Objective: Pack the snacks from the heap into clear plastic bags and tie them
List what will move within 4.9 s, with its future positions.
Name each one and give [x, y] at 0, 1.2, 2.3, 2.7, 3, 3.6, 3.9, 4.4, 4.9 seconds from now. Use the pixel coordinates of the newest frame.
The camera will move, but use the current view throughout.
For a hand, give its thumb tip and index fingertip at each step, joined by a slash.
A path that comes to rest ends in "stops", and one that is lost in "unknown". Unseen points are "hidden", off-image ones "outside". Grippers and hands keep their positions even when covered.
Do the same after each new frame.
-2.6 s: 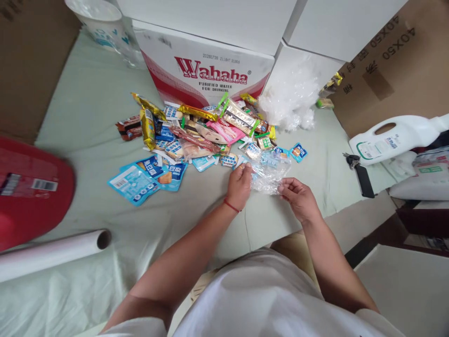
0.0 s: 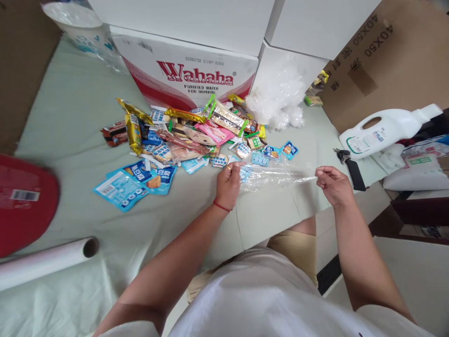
clear plastic wrap sheet: [275, 176] [260, 179] [268, 191] [265, 196] [249, 203] [262, 207] [259, 208] [251, 215] [254, 207]
clear packet of pinkish-brown snack: [199, 137] [199, 137] [199, 137] [199, 137] [199, 137] [199, 137] [199, 137] [199, 137] [220, 155]
left hand: [240, 160]/[245, 167] [250, 166]/[250, 167] [238, 162]/[231, 165] [238, 163]/[236, 166] [220, 157]/[218, 162] [255, 198]/[254, 198] [243, 198]/[242, 184] [242, 196]/[239, 180] [242, 196]/[240, 181]
right hand: [316, 174]/[317, 171] [266, 179]/[259, 178] [273, 241]/[270, 244] [253, 243]/[245, 218] [250, 271]/[240, 239] [258, 254]/[244, 240] [278, 196]/[277, 183] [221, 147]/[213, 136] [228, 136]/[229, 136]

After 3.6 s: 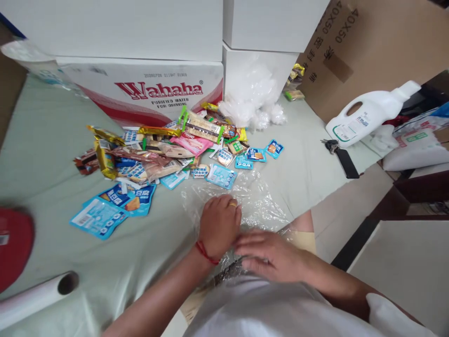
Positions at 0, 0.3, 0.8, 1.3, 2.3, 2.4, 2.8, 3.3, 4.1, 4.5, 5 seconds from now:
clear plastic wrap sheet: [246, 213] [247, 213] [239, 222] [241, 213] [238, 222] [236, 226] [234, 233] [232, 232] [234, 231] [232, 233] [233, 229]
green-edged wafer packet: [202, 126] [202, 126] [202, 126] [202, 126] [249, 169] [248, 202] [232, 208] [233, 211] [246, 207] [229, 215] [232, 212]
clear packet of pinkish-brown snack: [175, 150] [175, 150] [175, 150] [198, 165] [199, 176] stops
left hand: [239, 205]/[240, 204] [228, 206]/[227, 192] [227, 205]/[224, 188] [228, 205]/[224, 188] [217, 198]/[219, 183] [211, 195]/[216, 181] [207, 195]/[215, 183] [206, 195]/[215, 183] [206, 194]/[214, 180] [202, 194]/[213, 180] [199, 196]/[203, 185]
right hand: [242, 265]/[227, 252] [267, 198]/[264, 184] [197, 158]/[187, 148] [205, 145]/[207, 145] [246, 173]/[245, 169] [252, 206]/[244, 197] [236, 219]/[226, 197] [241, 220]/[226, 199] [248, 218]/[237, 195] [235, 229]/[227, 203] [266, 240]/[253, 240]

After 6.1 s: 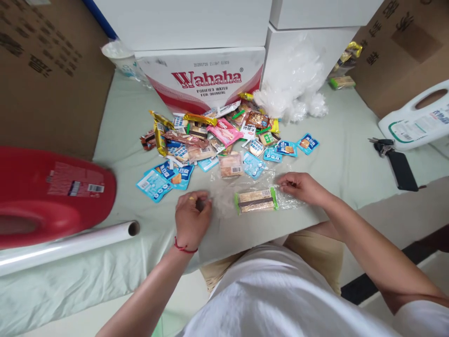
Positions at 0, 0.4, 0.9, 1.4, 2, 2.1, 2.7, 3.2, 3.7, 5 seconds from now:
clear plastic wrap sheet: [246, 198] [259, 195] [257, 201] [258, 210] [260, 210] [261, 211] [256, 212] [251, 212] [254, 211] [261, 209]
green-edged wafer packet: [256, 200] [256, 198] [259, 203] [257, 208] [256, 211] [257, 212] [255, 212] [256, 211] [254, 211] [251, 208]
left hand: [205, 201]/[204, 198] [259, 217]/[269, 206] [258, 214]/[265, 202] [244, 222]/[256, 216] [228, 206]/[213, 178] [228, 207]/[221, 187] [232, 198]/[232, 204] [203, 234]/[201, 240] [229, 217]/[242, 206] [233, 223]/[230, 228]
right hand: [280, 189]/[276, 186] [263, 167]/[262, 160] [260, 188]/[261, 189] [269, 223]/[255, 222] [275, 229]/[248, 229] [275, 228]/[249, 230] [276, 228]/[252, 237] [270, 237]/[249, 220] [273, 238]/[252, 223] [249, 240]/[234, 229]

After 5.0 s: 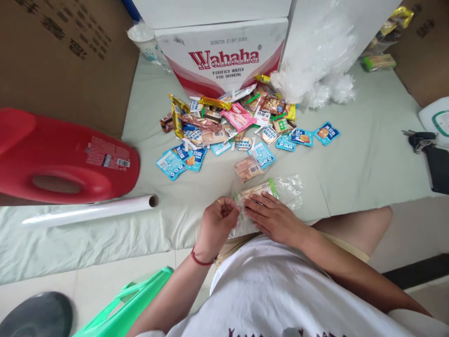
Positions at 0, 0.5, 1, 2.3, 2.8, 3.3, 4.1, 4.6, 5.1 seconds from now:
clear plastic wrap sheet: [268, 196] [268, 195] [269, 196] [259, 191] [264, 189] [284, 188] [387, 108] [370, 63] [374, 52]
green-edged wafer packet: [258, 195] [259, 194] [260, 194] [258, 191] [264, 189] [284, 188] [387, 108] [370, 63] [374, 52]
left hand: [240, 206]/[237, 210] [255, 210]/[255, 190] [255, 210]/[258, 190] [261, 225]/[264, 195] [251, 198]/[260, 187] [277, 195]/[281, 190] unknown
right hand: [254, 224]/[240, 212] [294, 186]/[297, 178] [295, 197]/[296, 193] [257, 219]/[249, 198] [298, 207]/[291, 204] [285, 199]/[275, 188] [391, 95]/[389, 99] [379, 64]/[380, 67] [370, 107]/[369, 106]

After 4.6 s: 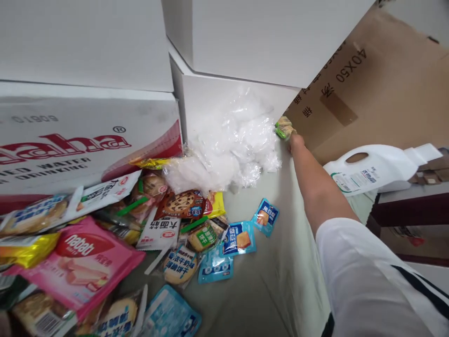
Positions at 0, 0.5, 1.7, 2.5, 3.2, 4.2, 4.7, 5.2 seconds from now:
crumpled clear plastic wad: hidden hidden [263, 198] [269, 172] stops
right hand: [290, 132]/[291, 133] [301, 181]/[299, 178] [289, 256]/[300, 249] [272, 132]/[281, 123] outside outside outside outside

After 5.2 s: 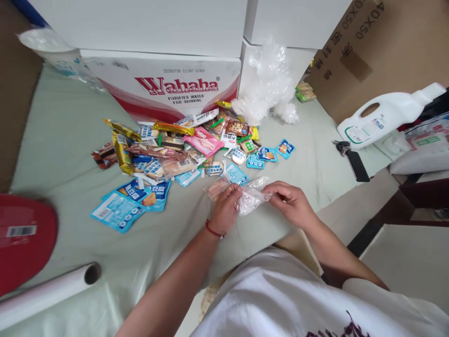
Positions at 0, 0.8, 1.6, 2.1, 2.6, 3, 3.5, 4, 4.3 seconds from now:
clear plastic wrap sheet: [251, 196] [262, 202] [275, 181] [254, 183] [256, 187] [271, 183] [270, 193] [279, 192] [280, 192]
left hand: [243, 189]/[238, 197] [239, 188]/[235, 193] [263, 213]/[252, 201] [251, 198]/[251, 202] [241, 197]/[237, 199] [232, 193]/[228, 195] [245, 201]/[242, 204] [257, 217]/[258, 222] [259, 221]/[259, 224]
right hand: [266, 198]/[260, 197] [287, 217]/[280, 200] [274, 190]/[278, 196] [258, 200]/[259, 196] [277, 185]/[279, 187] [298, 194]/[302, 197] [292, 184]/[292, 186] [258, 193]/[263, 196] [258, 194]/[262, 194]

